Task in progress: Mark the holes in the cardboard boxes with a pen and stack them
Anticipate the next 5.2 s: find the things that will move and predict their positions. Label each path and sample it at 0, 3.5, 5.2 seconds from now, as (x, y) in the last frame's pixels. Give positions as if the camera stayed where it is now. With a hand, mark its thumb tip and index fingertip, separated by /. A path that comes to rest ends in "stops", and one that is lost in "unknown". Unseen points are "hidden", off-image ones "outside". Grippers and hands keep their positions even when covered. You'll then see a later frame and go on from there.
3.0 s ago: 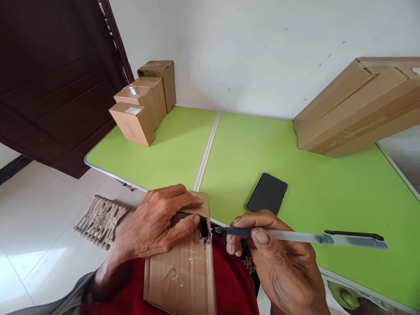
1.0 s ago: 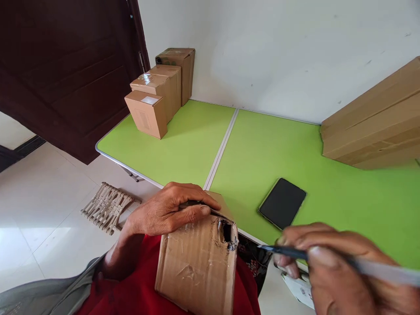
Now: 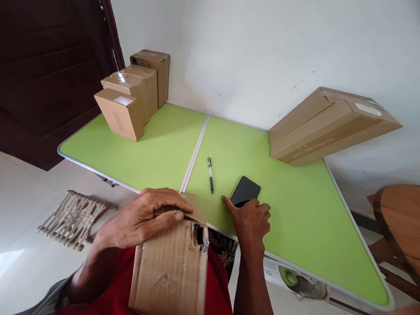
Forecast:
black smartphone: (244, 194) (253, 199) (246, 198)
small cardboard box with torn corner: (171, 260) (172, 267) (185, 217)
right hand: (229, 195)/(253, 201) (260, 197)/(258, 200) (203, 199)/(192, 185)

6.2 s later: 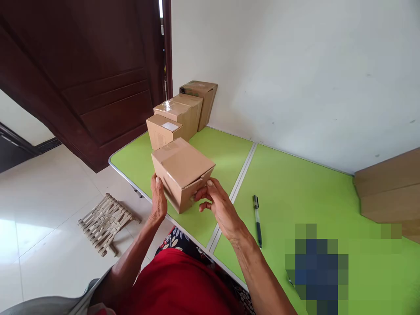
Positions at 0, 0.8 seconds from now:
small cardboard box with torn corner: (182, 173) (153, 141)
left hand: (157, 176)/(161, 166) (166, 166)/(135, 147)
right hand: (207, 181)/(201, 185) (179, 174)/(181, 171)

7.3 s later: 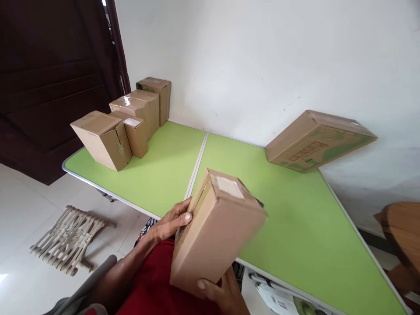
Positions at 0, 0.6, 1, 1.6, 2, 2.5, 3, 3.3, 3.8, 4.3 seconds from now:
long taped cardboard box with round hole: (215, 234) (213, 230) (205, 246) (219, 244) (221, 243) (208, 245) (205, 239) (206, 243) (204, 242) (202, 240)
right hand: (201, 276)/(202, 248) (221, 241)/(224, 218) (228, 239)/(202, 246) (254, 247)/(229, 246) (256, 248)/(235, 243) (224, 233)/(212, 220) (216, 231)/(210, 218) (214, 233)/(210, 218) (213, 233)/(210, 218) (212, 237)/(213, 215)

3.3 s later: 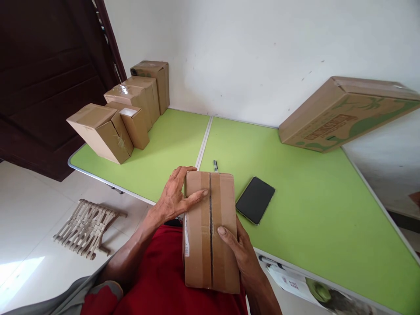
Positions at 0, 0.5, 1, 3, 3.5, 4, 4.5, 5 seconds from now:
long taped cardboard box with round hole: (211, 231) (209, 230) (207, 228) (194, 217) (194, 237) (202, 221) (201, 228) (200, 230)
left hand: (206, 190)/(198, 172) (211, 214)/(187, 167) (210, 221)/(186, 169) unknown
right hand: (219, 221)/(216, 206) (217, 221)/(215, 206) (217, 225)/(218, 203) (233, 185)/(233, 162) (202, 232)/(214, 189) (211, 217)/(201, 200) (219, 188)/(198, 199) (214, 189)/(195, 203)

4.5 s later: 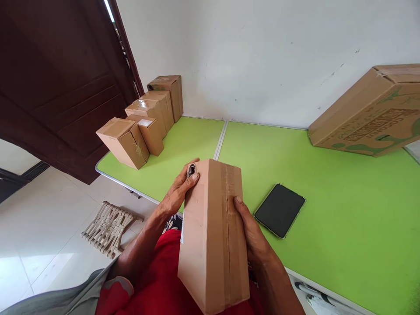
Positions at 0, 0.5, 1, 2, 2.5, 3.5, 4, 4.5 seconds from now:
long taped cardboard box with round hole: (213, 234) (212, 236) (215, 239) (235, 256) (243, 260) (235, 258) (234, 257) (241, 259)
left hand: (198, 172)/(201, 162) (195, 168)/(196, 174) (192, 173)/(194, 172) (222, 190)/(229, 181) (233, 196)/(240, 181) (221, 192)/(229, 185) (220, 191)/(227, 183) (228, 195)/(238, 183)
right hand: (232, 194)/(211, 204) (228, 195)/(208, 208) (223, 197)/(212, 208) (237, 191)/(233, 188) (237, 189)/(238, 190) (228, 188)/(232, 193) (240, 190)/(232, 191) (235, 189)/(236, 189)

